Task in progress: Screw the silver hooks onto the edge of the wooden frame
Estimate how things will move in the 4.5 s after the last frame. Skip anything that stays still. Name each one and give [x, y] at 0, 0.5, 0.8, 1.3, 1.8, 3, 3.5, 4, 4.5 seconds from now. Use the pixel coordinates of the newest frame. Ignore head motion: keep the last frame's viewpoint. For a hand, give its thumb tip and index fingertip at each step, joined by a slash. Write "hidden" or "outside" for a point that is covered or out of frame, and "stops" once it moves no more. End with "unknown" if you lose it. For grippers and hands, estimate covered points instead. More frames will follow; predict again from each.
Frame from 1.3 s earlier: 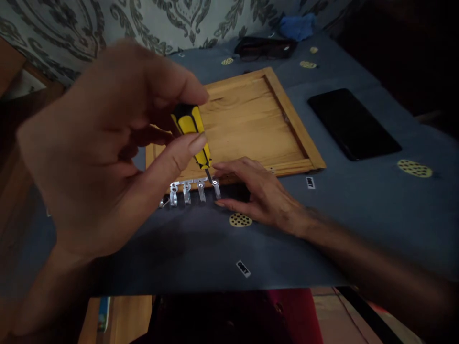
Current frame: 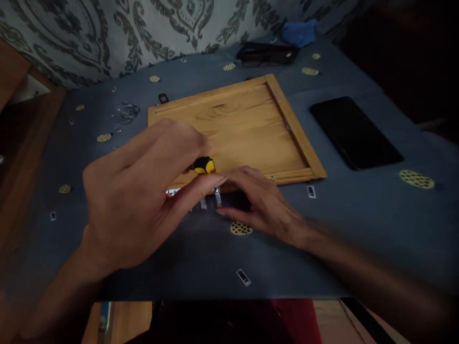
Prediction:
yellow and black screwdriver: [205, 167] [207, 168] [211, 169] [211, 169] [196, 158] [207, 171] [208, 172] [198, 162] [204, 165]
left hand: [235, 172]/[208, 174] [220, 168]/[233, 168] [223, 169]/[220, 157] [213, 171]/[225, 158] [200, 155]/[209, 136] [224, 172]/[216, 167] [209, 171]/[225, 156] [201, 163]/[210, 151] [208, 165]/[222, 161]

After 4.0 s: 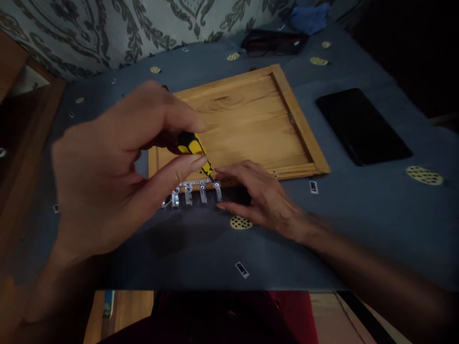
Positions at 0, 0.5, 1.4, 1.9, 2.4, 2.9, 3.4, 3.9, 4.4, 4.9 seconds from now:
yellow and black screwdriver: [197, 153] [204, 157] [210, 161] [214, 161] [214, 165] [205, 155] [204, 152] [206, 154] [207, 153] [213, 166]
left hand: [201, 154]/[209, 141] [208, 157]/[222, 152] [208, 161]/[225, 152] [220, 164]/[233, 155] [220, 165]/[236, 161] [213, 154]/[227, 134] [210, 148]/[217, 138] [210, 151]/[222, 141] [212, 157]/[224, 143] [226, 168]/[231, 161]

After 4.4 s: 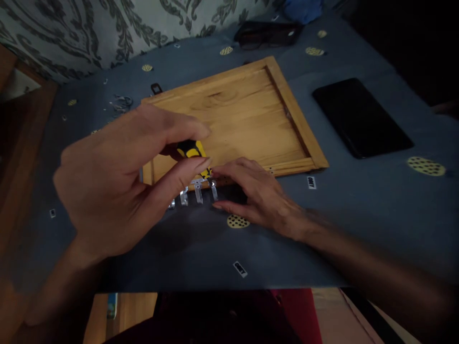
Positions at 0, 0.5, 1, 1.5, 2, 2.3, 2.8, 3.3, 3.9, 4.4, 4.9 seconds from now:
yellow and black screwdriver: [196, 154] [203, 167] [200, 161] [201, 160] [200, 159] [203, 162] [190, 157] [196, 158] [198, 161] stops
left hand: [202, 157]/[213, 143] [216, 168]/[222, 161] [217, 162]/[220, 151] [210, 160]/[218, 146] [205, 154]/[213, 142] [211, 163]/[219, 152] [196, 156]/[210, 136] [205, 152]/[206, 143] [215, 161]/[209, 146] [213, 163]/[207, 162] [215, 165]/[213, 154]

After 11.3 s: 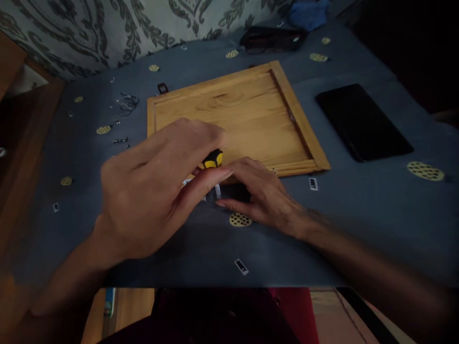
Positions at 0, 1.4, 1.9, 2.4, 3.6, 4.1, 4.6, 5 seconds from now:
yellow and black screwdriver: [213, 161] hidden hidden hidden outside [178, 336] [93, 324] [226, 168]
right hand: [215, 202]/[212, 174] [226, 188]/[225, 168] [258, 153]/[251, 152] [257, 149]/[257, 148] [239, 338]/[223, 283] unknown

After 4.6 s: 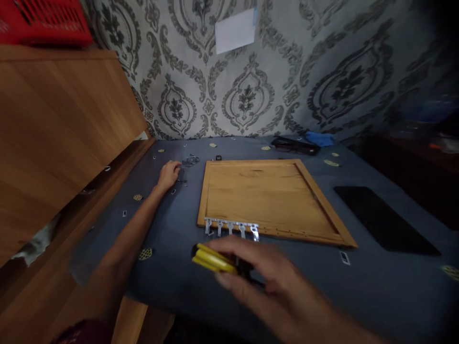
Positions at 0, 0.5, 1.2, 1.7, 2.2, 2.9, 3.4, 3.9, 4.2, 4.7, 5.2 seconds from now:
yellow and black screwdriver: [222, 263] [275, 217] [293, 213] [291, 214] [289, 213] [290, 213] [290, 212] [290, 212] [289, 213] [297, 221] [309, 238]
single silver hook: hidden [187, 163] [187, 163] [190, 164] [188, 164] [184, 165] [186, 165] [184, 167] [187, 164] [250, 202] [275, 227]
right hand: [213, 264]/[195, 246] [269, 224]/[260, 216] [286, 220]/[282, 214] [285, 220]/[280, 214] [283, 219]/[278, 212] [283, 218]/[278, 213] [284, 216]/[279, 213] [284, 217]/[279, 211] [283, 216]/[277, 211] [272, 215]/[270, 222] [278, 234]/[275, 231]

